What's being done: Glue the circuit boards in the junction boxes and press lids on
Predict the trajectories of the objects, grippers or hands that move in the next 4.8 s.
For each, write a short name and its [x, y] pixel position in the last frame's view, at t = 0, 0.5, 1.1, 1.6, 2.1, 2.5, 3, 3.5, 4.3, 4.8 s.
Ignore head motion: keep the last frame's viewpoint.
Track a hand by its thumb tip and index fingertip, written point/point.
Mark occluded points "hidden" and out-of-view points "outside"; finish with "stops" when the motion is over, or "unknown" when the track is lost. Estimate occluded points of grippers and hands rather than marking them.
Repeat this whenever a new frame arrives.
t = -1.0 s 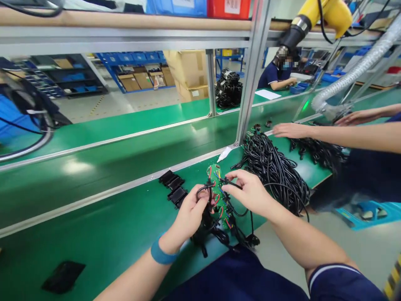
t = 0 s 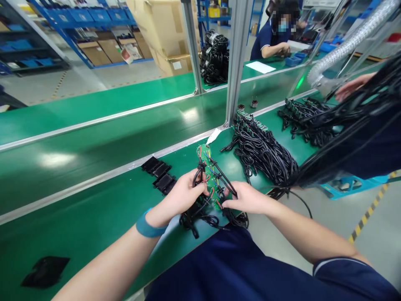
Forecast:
strip of green circuit boards with black cables: [211, 174] [216, 175] [220, 161] [185, 185] [107, 222] [97, 221] [109, 219] [117, 214] [83, 242] [152, 225]
left hand: [206, 185]/[207, 184] [211, 184]/[210, 182] [218, 170]/[217, 172] [161, 215]/[196, 188] outside/[191, 255] [150, 245]/[194, 222] [183, 248]/[188, 241] [177, 243]/[186, 233] outside [122, 225]/[132, 214]
right hand: [224, 205]/[228, 198] [227, 211]/[231, 210] [246, 213]/[247, 202] [224, 227]/[230, 206] [191, 240]/[203, 224] [172, 220]/[191, 211] [190, 209]/[194, 206] [188, 209]/[192, 204] [212, 241]/[193, 221] unknown

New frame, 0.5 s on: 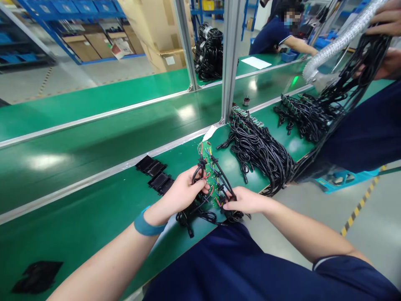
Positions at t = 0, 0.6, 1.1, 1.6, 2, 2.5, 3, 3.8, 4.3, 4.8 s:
strip of green circuit boards with black cables: [211, 173] [212, 159] [180, 182] [108, 217] [98, 215] [108, 216] [116, 211] [93, 231] [153, 220] [159, 228]
left hand: [207, 182]/[206, 181] [213, 168]/[212, 170] [154, 216]/[191, 187] outside/[186, 254] [142, 247]/[190, 221] [178, 248]/[184, 240] [172, 243]/[181, 233] outside [116, 227]/[127, 216] [143, 248]/[138, 231]
right hand: [224, 209]/[228, 208] [242, 210]/[243, 199] [220, 225]/[226, 204] [186, 239]/[198, 222] [166, 220]/[186, 210] [186, 208]/[189, 205] [184, 209]/[187, 203] [206, 240]/[188, 220] unknown

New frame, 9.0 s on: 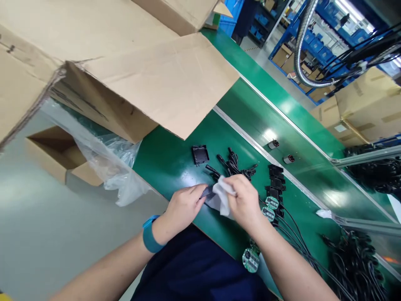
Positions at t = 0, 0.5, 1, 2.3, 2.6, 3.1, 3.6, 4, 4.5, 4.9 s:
black junction box with circuit board and cable: [207, 192] [207, 191] [211, 190] [211, 192] [209, 191] [256, 212] outside [394, 160] [336, 142] [289, 147]
white cloth: [222, 197] [219, 203] [224, 199] [226, 201] [256, 213] [241, 226] [317, 235] [328, 239] [329, 209] [306, 165]
left hand: [205, 194]/[209, 189] [205, 195]/[210, 189] [204, 194]/[210, 187] [205, 196]/[212, 189] [206, 194]/[212, 189] [271, 210]/[245, 212] outside outside/[370, 151] [341, 150]/[329, 137] [291, 150]/[288, 146]
right hand: [231, 187]/[223, 184] [218, 188]/[215, 188] [230, 190]/[224, 185] [232, 186]/[226, 184] [275, 204]/[268, 211] [247, 207]/[260, 173] [333, 200]/[325, 204] [342, 203]/[342, 210] [346, 185]/[351, 183] [319, 147]/[320, 146]

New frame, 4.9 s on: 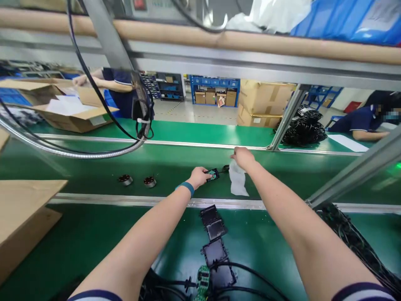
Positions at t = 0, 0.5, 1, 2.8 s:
black junction box with circuit board and cable: [212, 175] [208, 180] [200, 180] [204, 179]
white cloth: [237, 178] [220, 185] [223, 183] hidden
left hand: [215, 176]/[211, 175] [209, 180]/[205, 179] [194, 188]/[189, 180] [205, 183]/[200, 167]
right hand: [232, 157]/[235, 154] [206, 172]/[208, 173] [212, 165]/[215, 167] unknown

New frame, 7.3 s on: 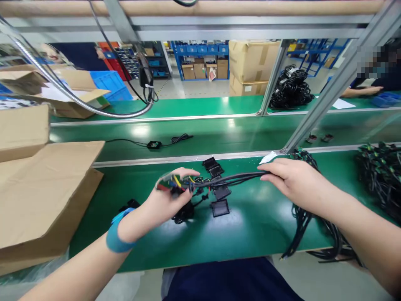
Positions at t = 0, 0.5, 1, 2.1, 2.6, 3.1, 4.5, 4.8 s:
strip of green circuit boards with black cables: [187, 182] [217, 229] [213, 228] [216, 232] [219, 233] [223, 231] [218, 232] [218, 239]
round green circuit board with black cables: hidden [220, 199] [214, 194] [218, 199] [219, 197] [223, 208] [214, 166] [213, 166]
round green circuit board with black cables: hidden [219, 211] [214, 207] [217, 212] [221, 211] [224, 224] [219, 208] [218, 210]
left hand: [195, 189]/[199, 178] [200, 252]/[224, 231] [193, 214]/[192, 202] [202, 201]/[201, 203] [204, 196]/[201, 199] [227, 217]/[219, 214] [197, 194]/[193, 189] [210, 211]/[207, 211]
right hand: [265, 178]/[258, 172] [287, 215]/[286, 217] [311, 194]/[307, 189] [270, 157]/[273, 156] [213, 199]/[223, 201] [209, 195]/[216, 198] [215, 171]/[220, 172] [221, 214]/[224, 208]

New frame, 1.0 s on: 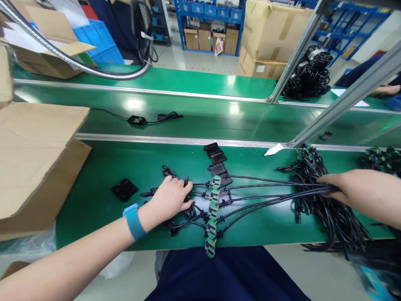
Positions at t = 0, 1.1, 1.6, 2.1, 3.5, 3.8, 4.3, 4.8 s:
strip of green circuit boards with black cables: [213, 216] [214, 219] [218, 221] [222, 219] [218, 221] [217, 228] stops
round green circuit board with black cables: [216, 181] [219, 186] [221, 186] [224, 198] [218, 152] stops
round green circuit board with black cables: [215, 195] [217, 200] [221, 200] [224, 212] [220, 197] [219, 199] [223, 174] [216, 163]
left hand: [192, 200]/[191, 187] [202, 187]/[200, 190] [205, 183]/[202, 185] [228, 206]/[219, 202] [199, 180]/[193, 175] [210, 199]/[207, 198] [200, 178]/[196, 185] [200, 160]/[199, 163]
right hand: [320, 193]/[315, 187] [276, 149]/[279, 149] [215, 187]/[224, 190] [211, 183]/[217, 186] [218, 158]/[223, 159] [221, 203]/[226, 197] [222, 175]/[223, 173] [215, 159]/[225, 157]

